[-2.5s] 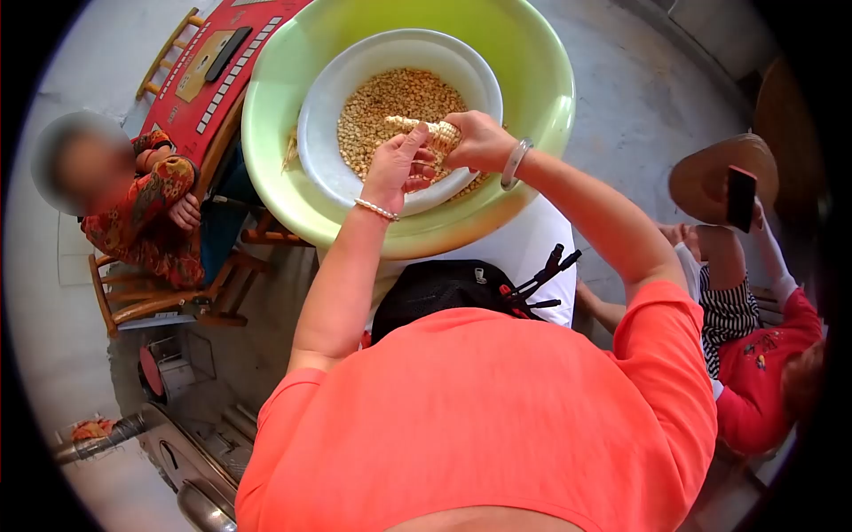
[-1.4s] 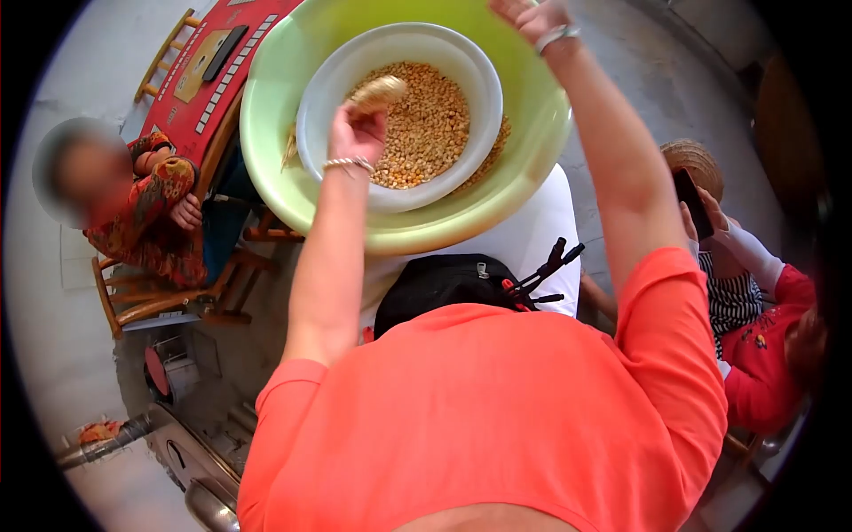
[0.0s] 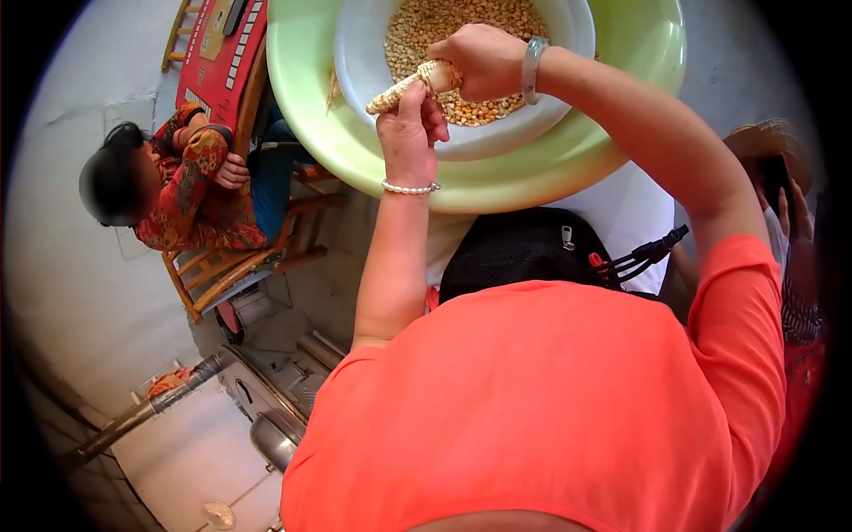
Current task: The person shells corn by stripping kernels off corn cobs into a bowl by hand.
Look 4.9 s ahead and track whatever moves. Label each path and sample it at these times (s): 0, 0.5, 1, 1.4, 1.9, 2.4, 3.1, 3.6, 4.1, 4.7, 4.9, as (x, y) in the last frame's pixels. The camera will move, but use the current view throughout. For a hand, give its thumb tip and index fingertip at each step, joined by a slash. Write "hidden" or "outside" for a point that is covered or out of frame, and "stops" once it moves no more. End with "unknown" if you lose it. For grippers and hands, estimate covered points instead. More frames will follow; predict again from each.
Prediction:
corn cob: (415, 85) (415, 74) (419, 80) (415, 73) (418, 71) (419, 79) (421, 74) (421, 75) (419, 66) (420, 74) (420, 74)
left hand: (416, 83)/(428, 102) (422, 81)/(435, 94) (425, 77)/(438, 94) (421, 80)/(435, 92) (425, 89)/(434, 96) (423, 65)/(430, 89) (428, 78)/(436, 84) (432, 70)/(438, 83) (425, 76)/(436, 78) (424, 59)/(434, 84) (426, 63)/(432, 82)

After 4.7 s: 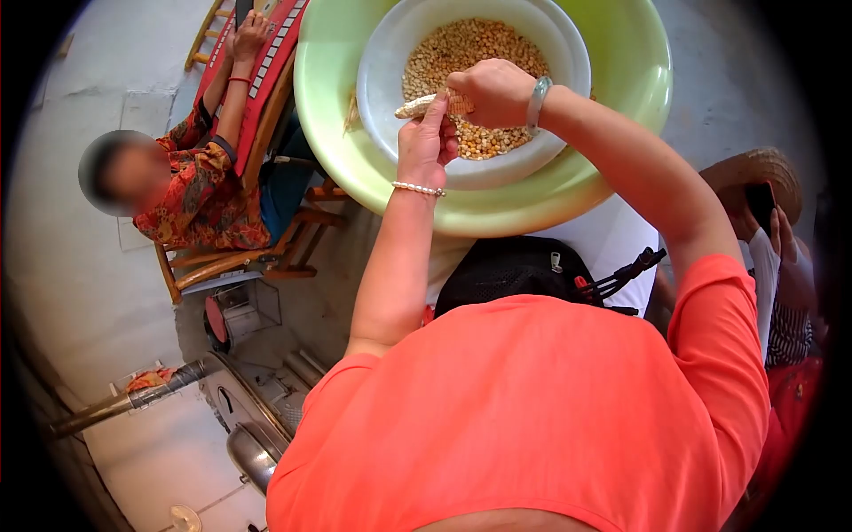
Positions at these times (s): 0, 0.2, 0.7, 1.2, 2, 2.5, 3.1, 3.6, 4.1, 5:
left hand: (439, 92)/(446, 115) (440, 96)/(444, 113) (442, 105)/(448, 111) (445, 99)/(451, 111) (439, 121)/(448, 115) (423, 102)/(429, 104) (427, 103)/(434, 110) (441, 101)/(447, 115) (439, 114)/(447, 114) (443, 101)/(447, 116)
right hand: (471, 108)/(468, 94) (471, 110)/(467, 96) (473, 111)/(468, 95) (474, 116)/(470, 100) (466, 122)/(462, 98) (459, 131)/(447, 96) (470, 124)/(469, 102) (474, 114)/(472, 99) (476, 112)/(473, 99) (481, 111)/(474, 97)

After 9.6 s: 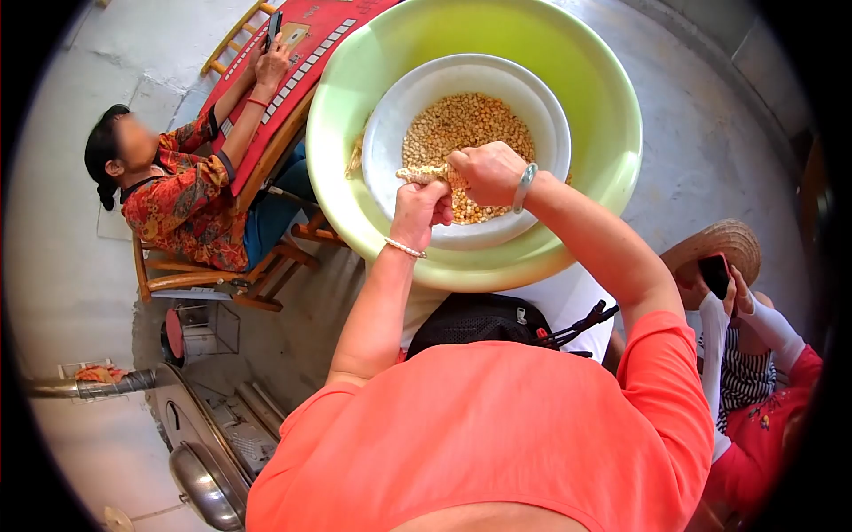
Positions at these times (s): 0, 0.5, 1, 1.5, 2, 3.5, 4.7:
corn cob: (433, 174) (433, 169) (435, 171) (438, 167) stops
left hand: (444, 181)/(448, 193) (446, 176)/(449, 189) (441, 176)/(447, 191) (441, 172)/(448, 182) (440, 167)/(447, 171) (446, 169)/(448, 177) (442, 160)/(448, 175)

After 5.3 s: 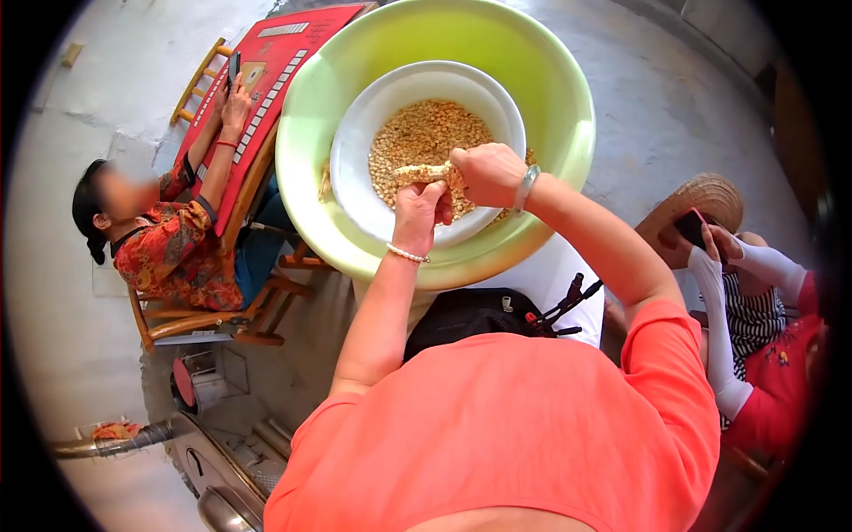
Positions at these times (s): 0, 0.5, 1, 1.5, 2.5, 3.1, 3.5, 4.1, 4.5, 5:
corn cob: (429, 174) (433, 174) (434, 174) (439, 173) (430, 168) (408, 173) (408, 177) (410, 175) stops
left hand: (441, 183)/(447, 190) (440, 174)/(445, 189) (443, 180)/(450, 187) (449, 174)/(452, 181) (431, 171)/(436, 174) (416, 179)/(418, 188) (422, 172)/(424, 186) (419, 182)/(422, 188) (421, 183)/(423, 188) (427, 177)/(429, 175)
right hand: (473, 179)/(470, 170) (471, 174)/(470, 167) (473, 178)/(469, 170) (475, 186)/(475, 182) (460, 184)/(459, 175) (441, 180)/(441, 171) (445, 180)/(441, 170) (444, 182)/(441, 175) (442, 190)/(439, 181) (444, 197)/(425, 156)

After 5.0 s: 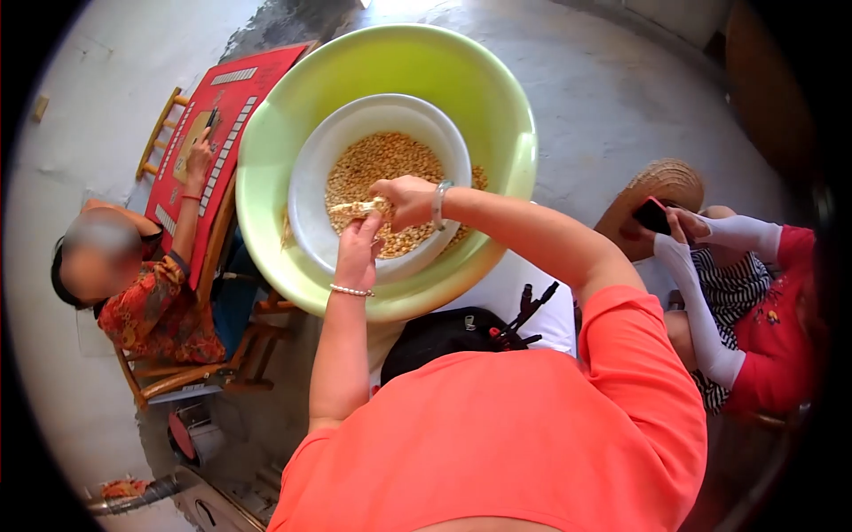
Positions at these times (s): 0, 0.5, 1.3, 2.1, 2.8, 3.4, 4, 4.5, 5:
corn cob: (362, 210) (371, 213) (386, 217) (375, 215) (365, 211) (371, 226) (370, 213) (355, 225) (358, 225)
left hand: (376, 214)/(377, 211) (373, 217)/(378, 210) (393, 221)/(397, 227) (359, 206)/(370, 207) (367, 212)/(367, 210) (378, 218)/(385, 235) (356, 206)/(358, 225) (354, 211)/(367, 231) (364, 217)/(368, 230)
right hand: (395, 230)/(372, 193) (395, 233)/(393, 214) (421, 227)/(413, 212) (462, 43)/(448, 26) (393, 233)/(394, 208) (402, 226)/(399, 215) (429, 38)/(433, 23) (386, 227)/(375, 210) (390, 232)/(384, 218)

